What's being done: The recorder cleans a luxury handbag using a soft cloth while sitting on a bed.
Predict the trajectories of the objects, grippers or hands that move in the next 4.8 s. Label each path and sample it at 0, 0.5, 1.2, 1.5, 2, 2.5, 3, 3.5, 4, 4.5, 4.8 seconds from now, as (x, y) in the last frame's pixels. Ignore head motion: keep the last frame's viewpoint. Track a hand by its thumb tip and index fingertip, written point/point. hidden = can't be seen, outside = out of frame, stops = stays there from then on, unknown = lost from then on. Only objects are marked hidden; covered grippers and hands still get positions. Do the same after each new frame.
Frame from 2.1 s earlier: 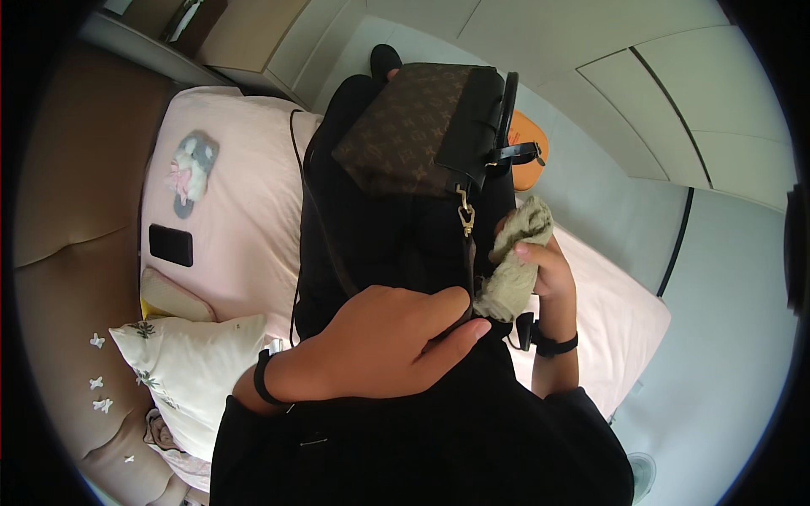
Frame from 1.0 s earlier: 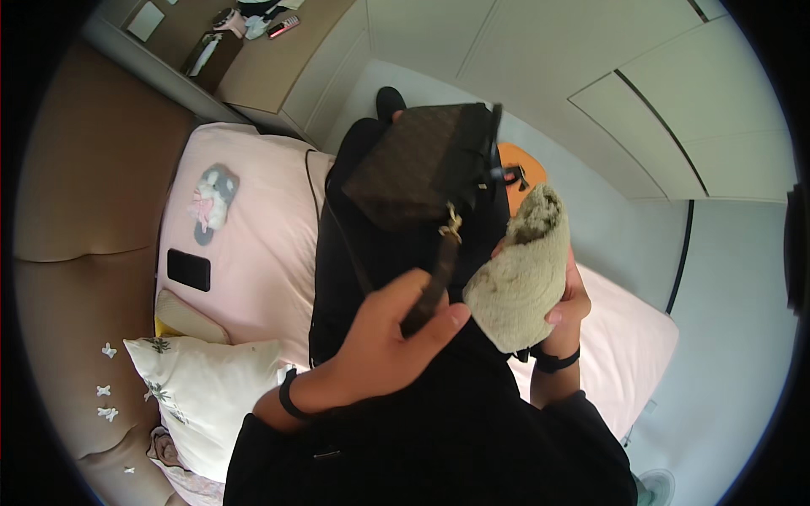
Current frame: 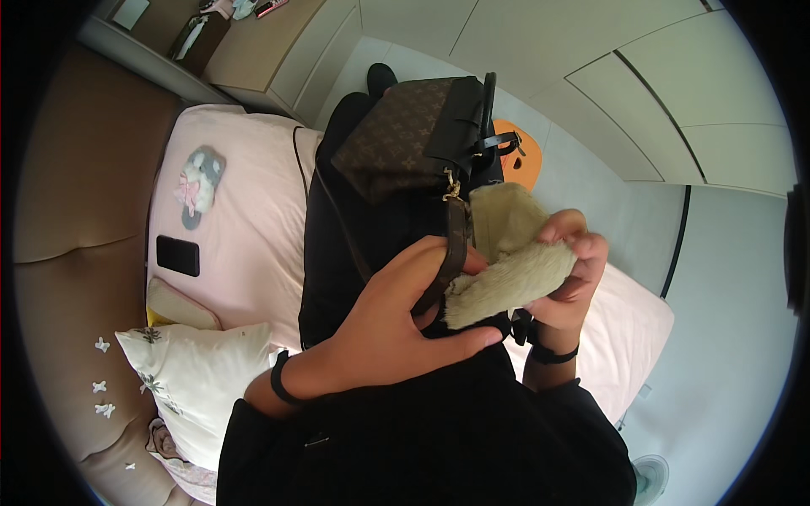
soft beige-green cloth: (509, 256) (497, 259) (526, 294) (503, 245) (520, 254) (559, 281) (526, 301) (527, 318) (517, 277) (523, 260) (546, 280)
left hand: (476, 329)/(480, 272) (467, 315)/(478, 269) (493, 365)/(491, 272) (485, 312)/(462, 268) (473, 312)/(454, 268) (465, 289)/(459, 248) (454, 309)/(473, 248) (481, 310)/(471, 267) (464, 303)/(458, 232) (474, 303)/(468, 235) (496, 311)/(478, 264)
right hand: (523, 304)/(576, 239) (510, 283)/(526, 255) (560, 308)/(587, 266) (558, 265)/(550, 179) (497, 318)/(511, 227) (571, 265)/(588, 237) (561, 275)/(548, 249) (570, 290)/(561, 289) (527, 247)/(485, 212) (535, 336)/(458, 189) (547, 359)/(535, 207)

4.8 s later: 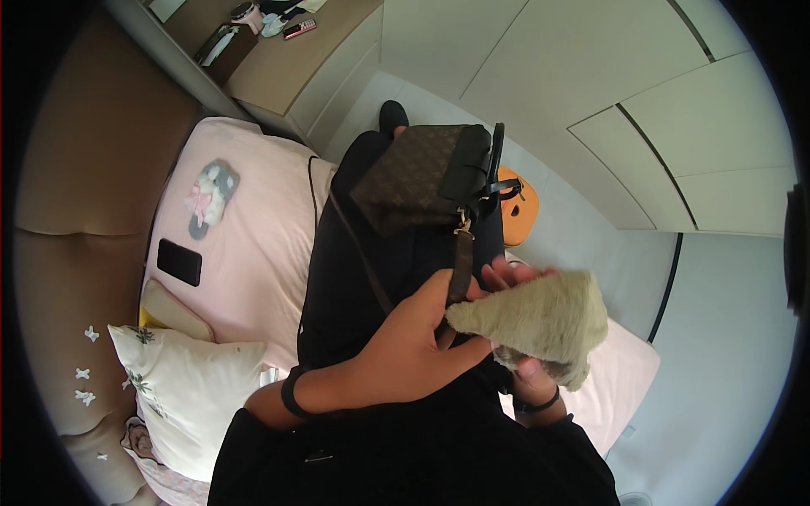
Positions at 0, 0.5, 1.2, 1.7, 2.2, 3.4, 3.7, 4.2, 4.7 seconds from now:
brown and black monogram handbag: (425, 177) (426, 181) (433, 189) (436, 185) (440, 178) (445, 205) (404, 194) (398, 183) (399, 206)
soft beige-green cloth: (538, 323) (487, 225) (458, 187) (474, 218) (555, 239) (537, 265) (517, 241) (517, 202) (491, 135)
left hand: (491, 348)/(478, 306) (483, 356)/(465, 347) (472, 368)/(448, 369) (431, 268)/(451, 231) (437, 240)/(456, 210) (348, 213)/(360, 177) (316, 228)/(320, 165) (422, 223)/(434, 204) (417, 277)/(421, 265)
right hand: (536, 391)/(532, 257) (482, 241)/(495, 205) (473, 204)/(464, 173) (475, 227)/(472, 207) (557, 245)/(556, 213) (541, 299)/(517, 235) (531, 268)/(496, 179) (537, 207)/(496, 151) (506, 128)/(464, 98)

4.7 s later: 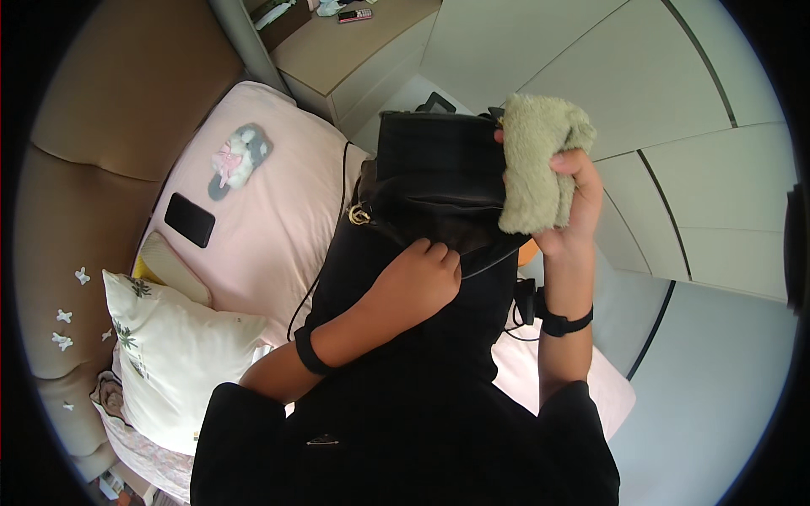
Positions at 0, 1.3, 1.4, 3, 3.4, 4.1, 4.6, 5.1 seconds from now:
brown and black monogram handbag: (440, 205) (446, 205) (446, 205) (458, 220) (460, 221) (451, 225) stops
soft beige-green cloth: (540, 158) (465, 233) (459, 237) (411, 256) (414, 273) (411, 271) (413, 276) (409, 268)
left hand: (438, 276)/(444, 265) (442, 278)/(456, 267) (442, 279)/(456, 268) (398, 217)/(447, 192) (407, 220)/(456, 198) (409, 241)/(456, 213) (411, 240)/(441, 199) (402, 232)/(437, 192)
right hand: (557, 155)/(522, 120) (488, 233)/(457, 197) (483, 240)/(451, 206) (426, 261)/(409, 240) (436, 280)/(410, 261) (424, 276)/(408, 257) stops

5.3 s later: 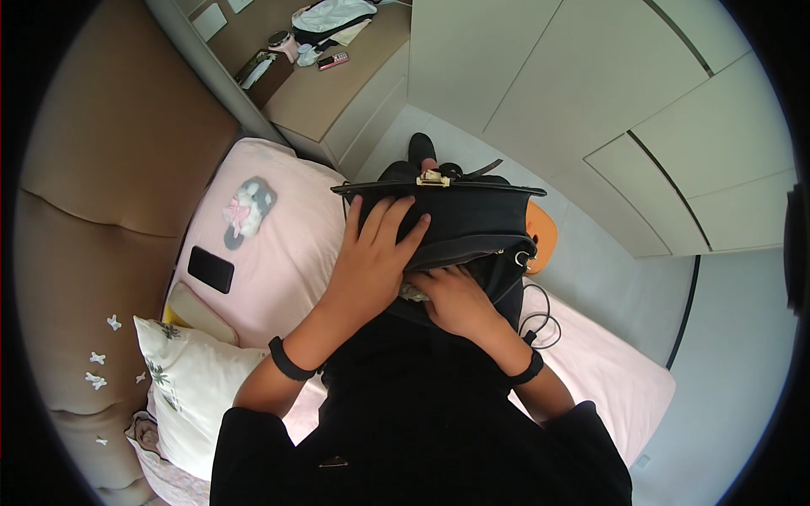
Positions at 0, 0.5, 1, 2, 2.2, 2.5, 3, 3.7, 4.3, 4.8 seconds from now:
brown and black monogram handbag: (438, 247) (441, 250) (439, 244) (439, 241) (441, 232) (437, 226) (436, 218) (442, 215) stops
soft beige-green cloth: (413, 291) (415, 293) (412, 293) (432, 289) (430, 289) (427, 290) (438, 269) (492, 261) (493, 261) (482, 225)
left hand: (396, 263)/(427, 219) (398, 265)/(430, 225) (392, 262)/(427, 221) (389, 249)/(429, 216) (388, 248)/(427, 211) (386, 248)/(427, 209) (380, 237)/(418, 195) (377, 232)/(424, 194) (382, 232)/(420, 190) (391, 236)/(424, 195)
right hand: (431, 297)/(407, 276) (431, 297)/(410, 277) (425, 302)/(406, 280) (455, 290)/(439, 278) (418, 301)/(400, 283) (447, 293)/(430, 284) (461, 287)/(447, 260) (501, 277)/(508, 243) (500, 289)/(508, 251) (481, 251)/(496, 219)

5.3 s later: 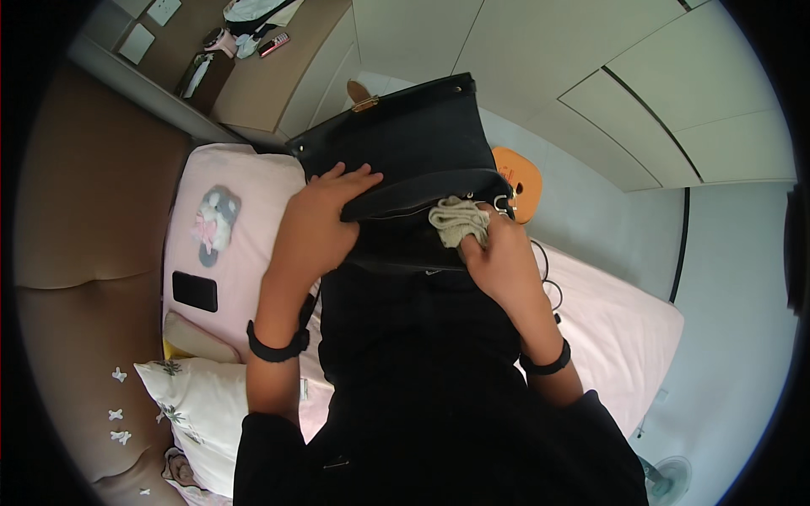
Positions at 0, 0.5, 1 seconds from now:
brown and black monogram handbag: (402, 187) (409, 195) (416, 208)
soft beige-green cloth: (458, 221) (466, 234) (446, 265)
left hand: (345, 224)/(376, 174) (338, 229)/(376, 181) (424, 213)/(438, 178)
right hand: (464, 241)/(467, 211) (475, 255)/(484, 236) (457, 277)/(460, 250)

